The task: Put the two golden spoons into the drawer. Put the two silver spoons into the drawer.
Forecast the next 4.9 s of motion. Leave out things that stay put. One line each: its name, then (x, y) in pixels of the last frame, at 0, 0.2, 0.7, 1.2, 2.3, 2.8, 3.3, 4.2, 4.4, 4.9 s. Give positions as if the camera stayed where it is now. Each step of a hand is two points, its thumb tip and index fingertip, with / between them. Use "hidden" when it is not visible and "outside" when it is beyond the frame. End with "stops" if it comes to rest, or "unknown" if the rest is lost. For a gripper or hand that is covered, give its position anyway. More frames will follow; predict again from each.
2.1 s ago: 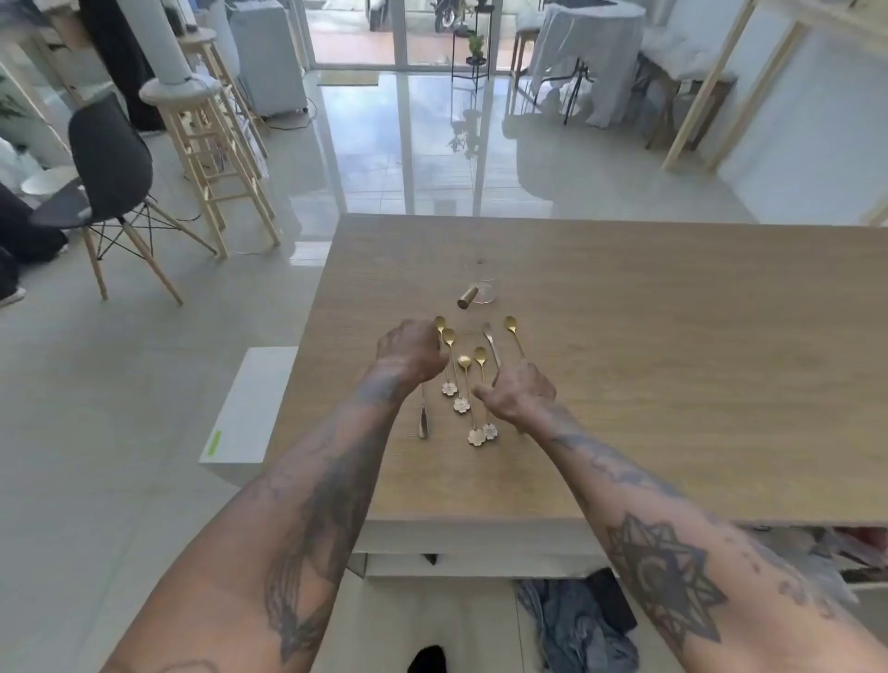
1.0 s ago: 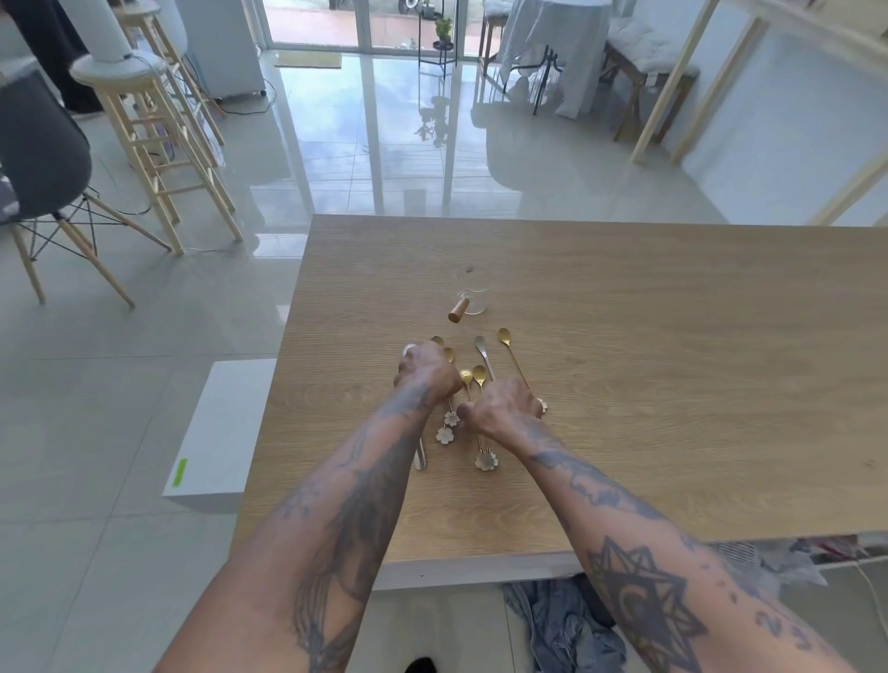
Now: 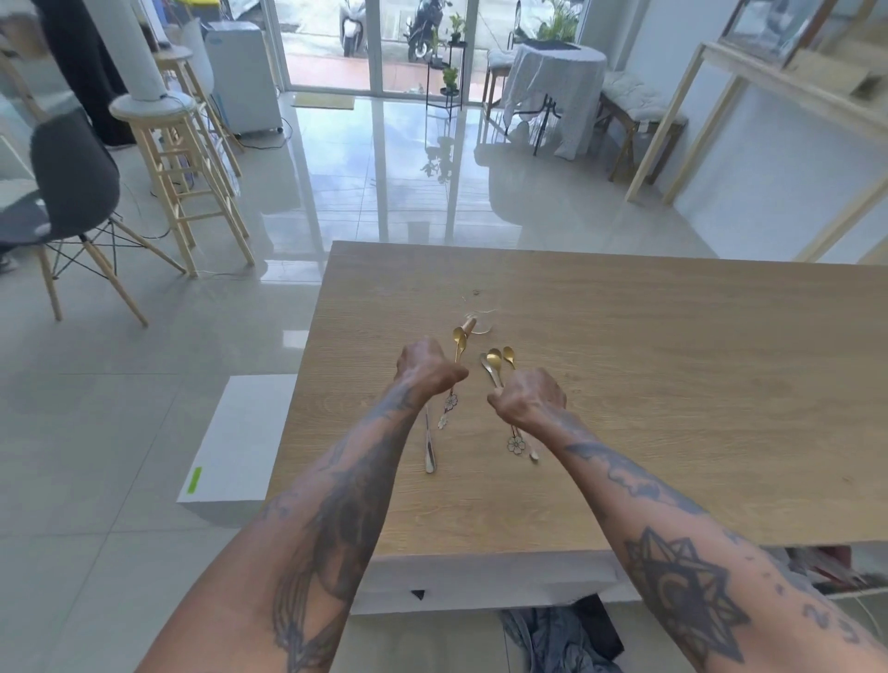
pair of golden flower-handled spoons: (454, 377) (457, 368) (556, 345) outside (408, 598) (409, 540) (415, 562) stops
pair of golden flower-handled spoons: (504, 400) (537, 376) (728, 370) outside (445, 601) (441, 540) (452, 559) stops
left hand: (464, 371)/(448, 373) (465, 363)/(449, 367) (530, 324)/(510, 328) (506, 571)/(481, 563) (402, 570)/(396, 583) (409, 523)/(397, 525) (395, 532)/(391, 544) (432, 576)/(429, 572) (460, 480)/(451, 475) (441, 407)/(436, 406)
right hand: (494, 388)/(514, 404) (523, 357)/(541, 380) (644, 302)/(641, 342) (603, 529)/(600, 532) (443, 564)/(452, 571) (441, 512)/(448, 519) (446, 502)/(460, 516) (611, 560)/(608, 563) (627, 482)/(625, 486) (515, 402)/(515, 405)

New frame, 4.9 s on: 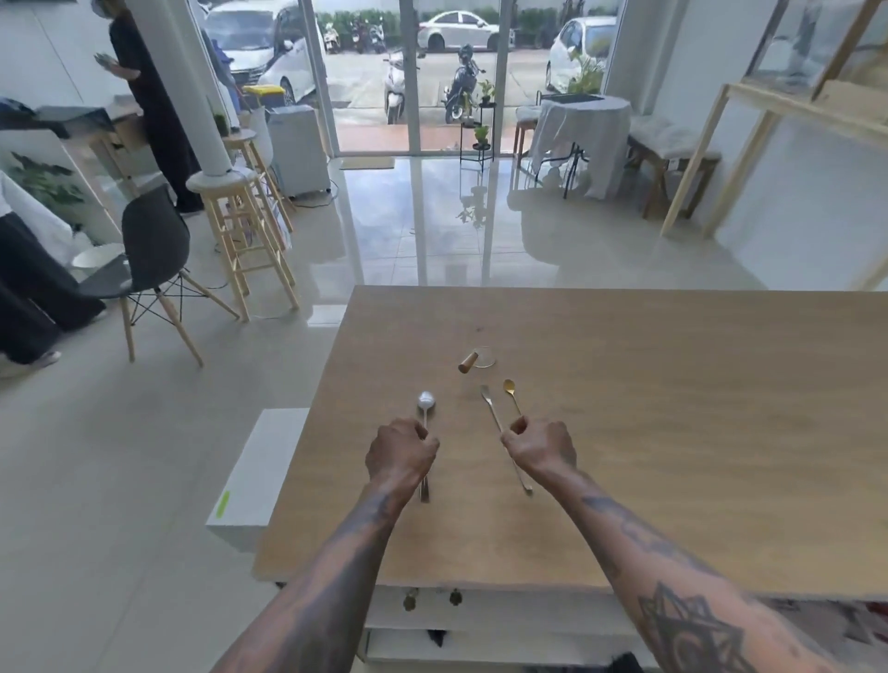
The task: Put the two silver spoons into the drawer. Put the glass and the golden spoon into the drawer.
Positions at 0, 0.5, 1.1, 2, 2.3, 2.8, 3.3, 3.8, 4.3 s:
silver spoon with large bowl: (425, 444) (431, 442) (426, 460) (440, 625) outside (407, 664) (407, 558) (405, 574) (405, 574)
slim silver spoon with small bowl: (505, 438) (503, 442) (502, 463) (536, 611) outside (449, 658) (438, 553) (436, 577) (436, 577)
left hand: (433, 436)/(431, 436) (430, 425)/(428, 439) (431, 440)/(433, 464) (436, 595)/(449, 605) outside (399, 661)/(406, 666) (406, 552)/(401, 551) (395, 583)/(396, 593) (427, 650)/(431, 669)
right hand: (504, 432)/(506, 436) (499, 423)/(509, 432) (494, 446)/(506, 459) (530, 583)/(532, 599) outside (448, 651)/(457, 662) (440, 546)/(442, 541) (459, 556)/(468, 577) (571, 648)/outside

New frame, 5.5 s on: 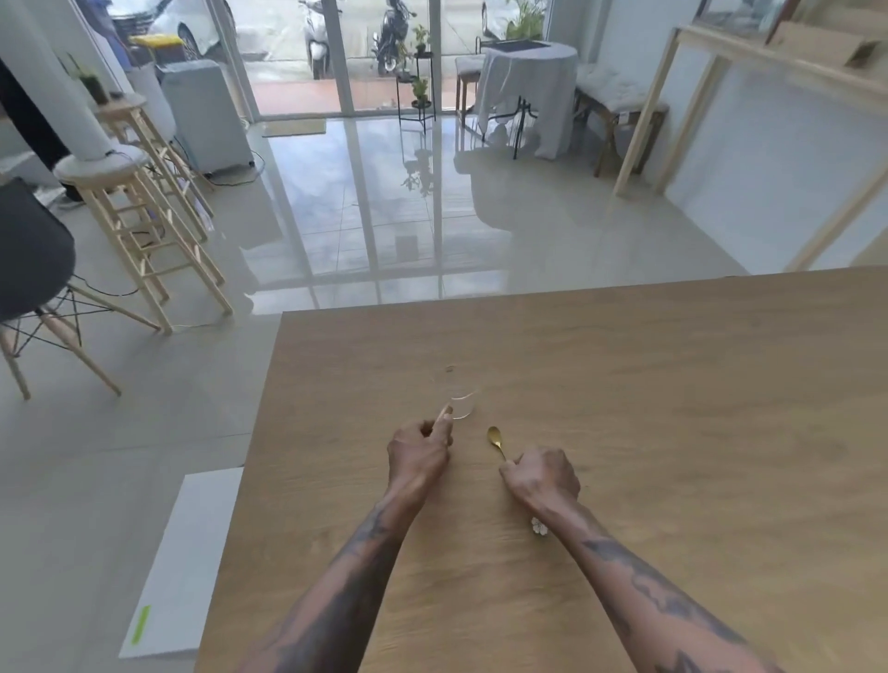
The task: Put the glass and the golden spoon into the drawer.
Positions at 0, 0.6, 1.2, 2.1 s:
single golden flower-handled spoon: (515, 480) (555, 495) outside outside
small glass cup with wooden handle: (458, 400) (474, 452) outside outside
left hand: (448, 409)/(454, 432) (460, 456)/(468, 485) outside outside
right hand: (509, 465)/(514, 478) (547, 473)/(565, 500) outside outside

